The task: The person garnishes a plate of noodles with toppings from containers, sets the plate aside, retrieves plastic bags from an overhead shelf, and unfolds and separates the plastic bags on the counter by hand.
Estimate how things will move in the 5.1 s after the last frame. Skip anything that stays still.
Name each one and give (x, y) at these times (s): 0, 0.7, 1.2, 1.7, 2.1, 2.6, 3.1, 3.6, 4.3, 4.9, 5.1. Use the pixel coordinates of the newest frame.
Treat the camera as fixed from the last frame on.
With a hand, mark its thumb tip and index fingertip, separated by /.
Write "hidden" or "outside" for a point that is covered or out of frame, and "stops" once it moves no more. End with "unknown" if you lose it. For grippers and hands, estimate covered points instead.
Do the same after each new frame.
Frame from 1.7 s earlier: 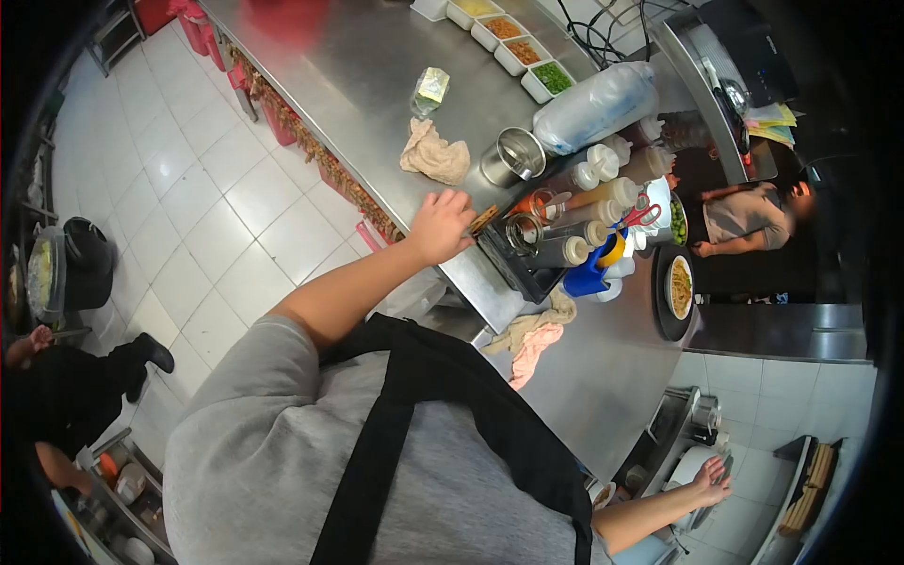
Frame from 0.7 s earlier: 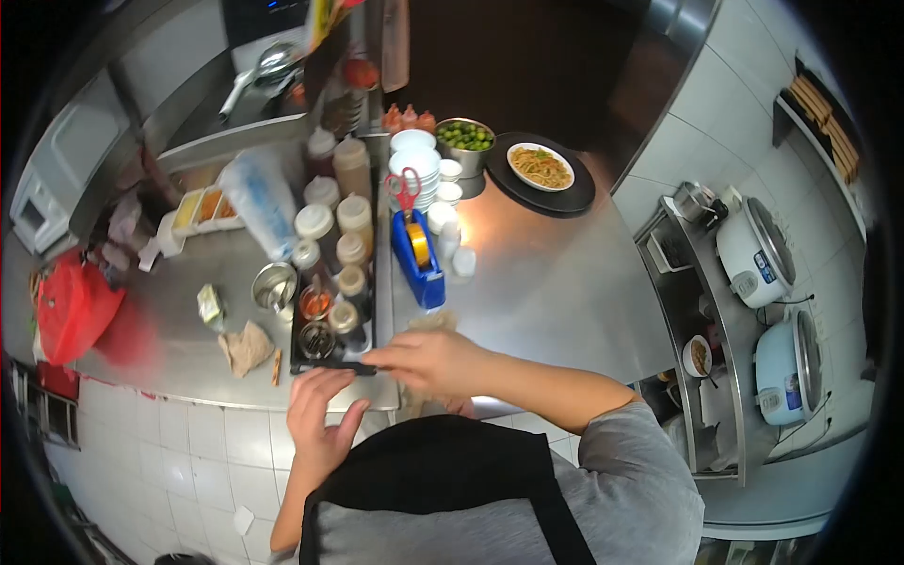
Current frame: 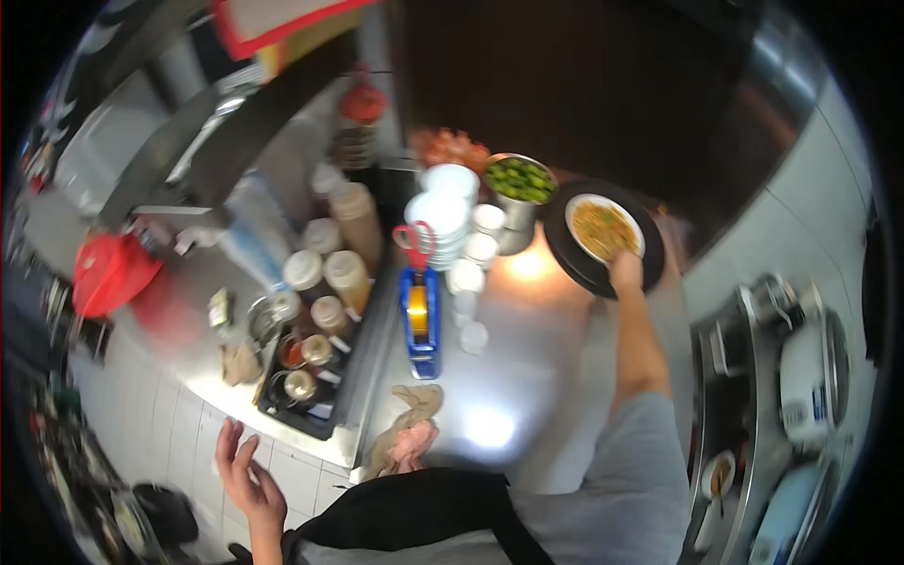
white paper order ticket: hidden hidden hidden hidden (158, 335) (196, 352) (206, 343) hidden hidden hidden hidden
left hand: (247, 465)/(253, 440) (166, 521)/(155, 512) (139, 532)/(125, 523) (133, 500)/(117, 486) (143, 428)/(133, 412) (183, 375)/(181, 368) (172, 387)/(156, 372) (193, 439)/(189, 435) (193, 441)/(189, 440) (152, 427)/(155, 417) (108, 415)/(119, 407)
right hand: (610, 258)/(614, 258) (161, 131)/(188, 60) (187, 114)/(206, 69) unknown

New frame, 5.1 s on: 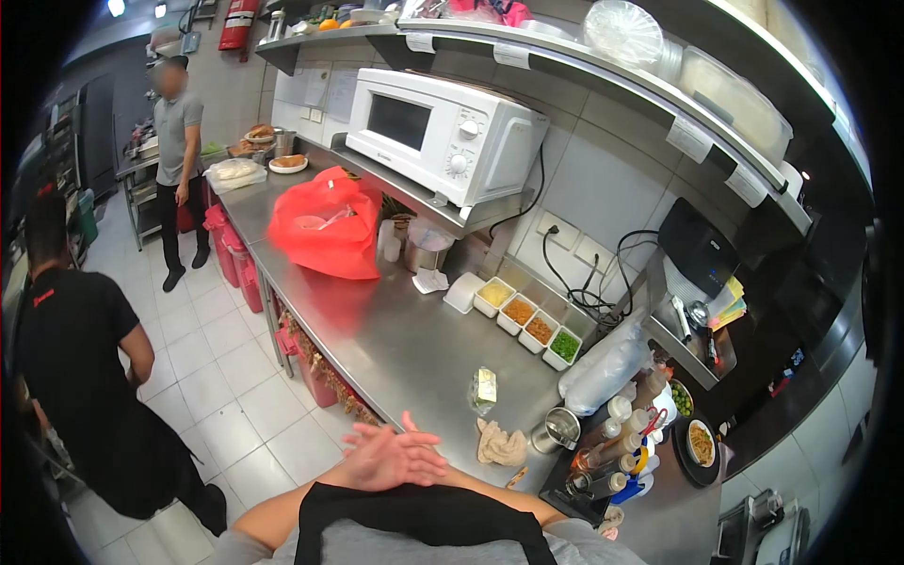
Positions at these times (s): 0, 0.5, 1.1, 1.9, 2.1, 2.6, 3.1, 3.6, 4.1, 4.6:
left hand: (396, 436)/(436, 439) (474, 409)/(469, 348) outside/(694, 520) unknown
right hand: (402, 418)/(367, 427) (461, 441)/(441, 400) outside/(692, 531) unknown

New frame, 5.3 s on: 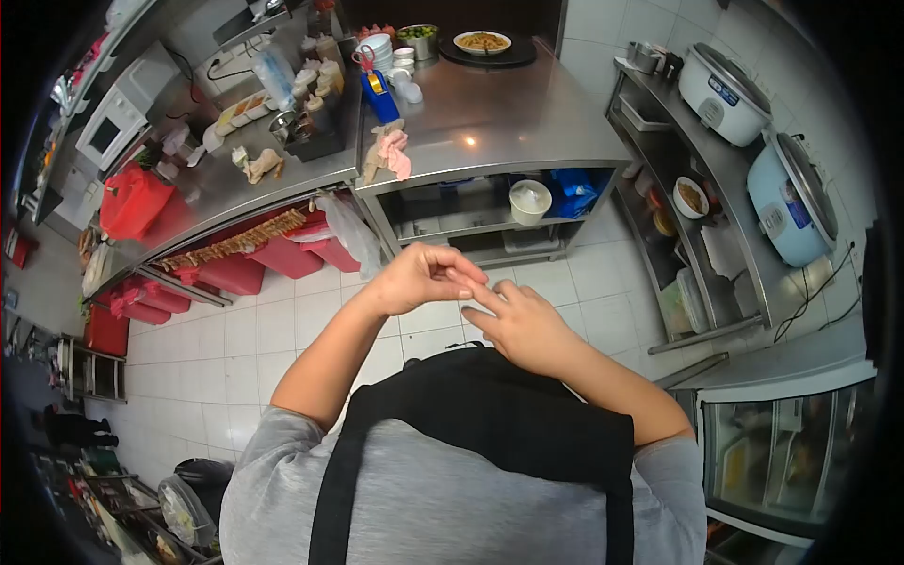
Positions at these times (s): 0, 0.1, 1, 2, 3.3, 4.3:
left hand: (468, 297)/(479, 281) (466, 290)/(477, 274) (479, 331)/(490, 317) (535, 209)/(538, 191) (522, 233)/(533, 231) (346, 311)/(355, 303)
right hand: (492, 336)/(474, 313) (494, 331)/(475, 307) (489, 351)/(467, 343) (569, 193)/(556, 154) (543, 248)/(551, 197) (370, 338)/(352, 309)

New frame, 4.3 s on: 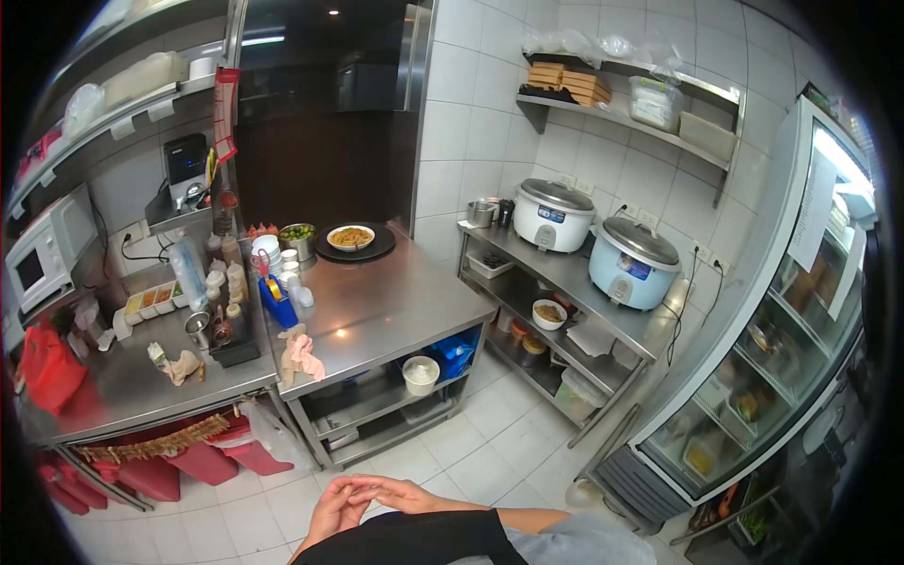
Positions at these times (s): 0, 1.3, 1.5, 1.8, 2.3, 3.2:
left hand: (349, 486)/(353, 479) (247, 546)/(247, 532) (245, 547)/(246, 534) (249, 549)/(265, 549) (225, 554)/(234, 555) (328, 472)/(325, 460)
right hand: (380, 498)/(355, 483) (271, 550)/(252, 536) (270, 553)/(251, 539) (267, 558)/(250, 550) (244, 564)/(222, 559) (353, 483)/(332, 478)

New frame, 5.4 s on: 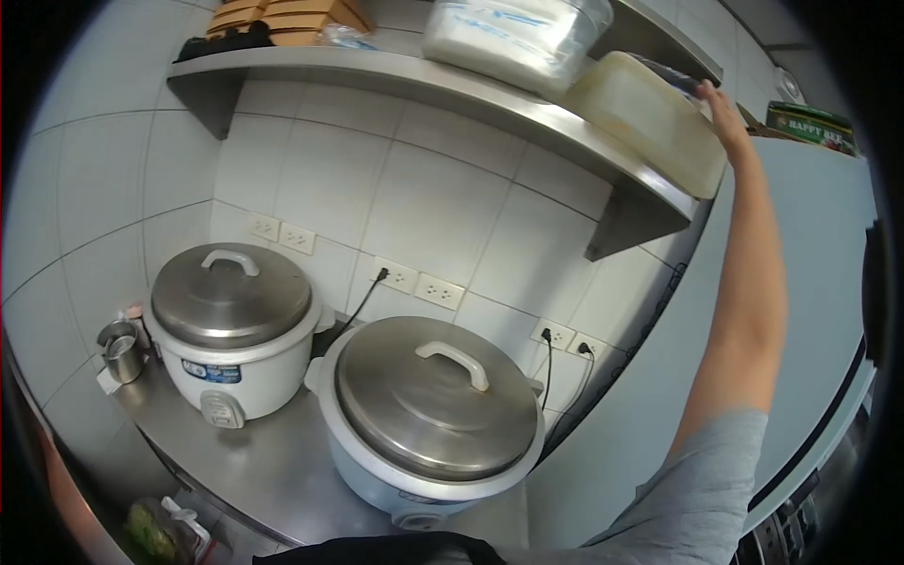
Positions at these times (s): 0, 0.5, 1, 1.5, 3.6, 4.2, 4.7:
small pack of plastic bags with blue print: (675, 82) (669, 80) (686, 59) outside hidden hidden (164, 228)
large pack of white ECO plastic bags: hidden hidden hidden hidden (366, 13) outside outside

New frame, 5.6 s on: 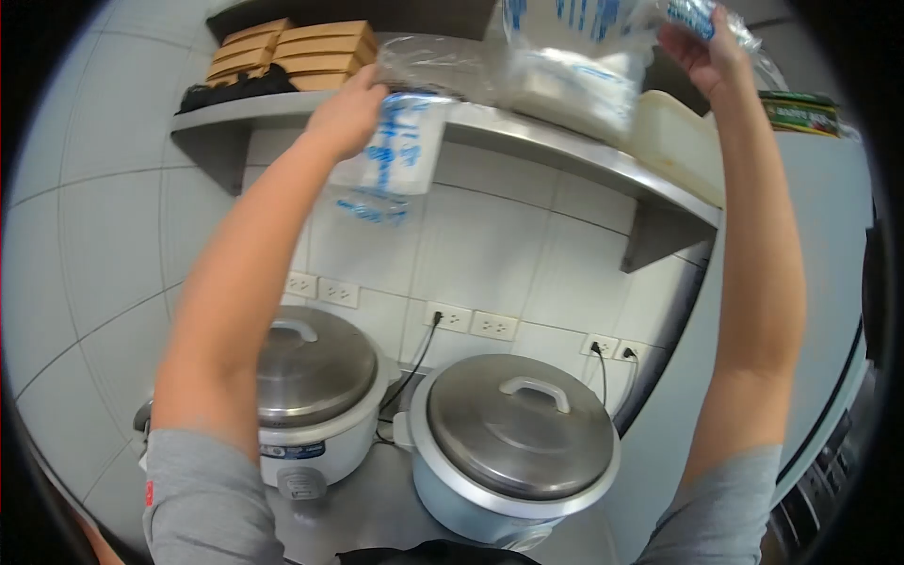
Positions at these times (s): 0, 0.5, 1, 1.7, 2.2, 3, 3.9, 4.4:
small pack of plastic bags with blue print: (393, 145) (412, 106) (641, 202) (713, 495) hidden hidden hidden hidden
large pack of white ECO plastic bags: (607, 20) (730, 257) (779, 385) (627, 394) outside hidden hidden hidden
left hand: (362, 111)/(377, 95) (345, 61)/(353, 34) (591, 95)/(611, 72) (599, 486)/(594, 430) outside unknown
right hand: (701, 7)/(684, 15) (800, 232)/(781, 210) (792, 313)/(783, 303) (681, 267)/(648, 280) (712, 446)/(690, 382) unknown

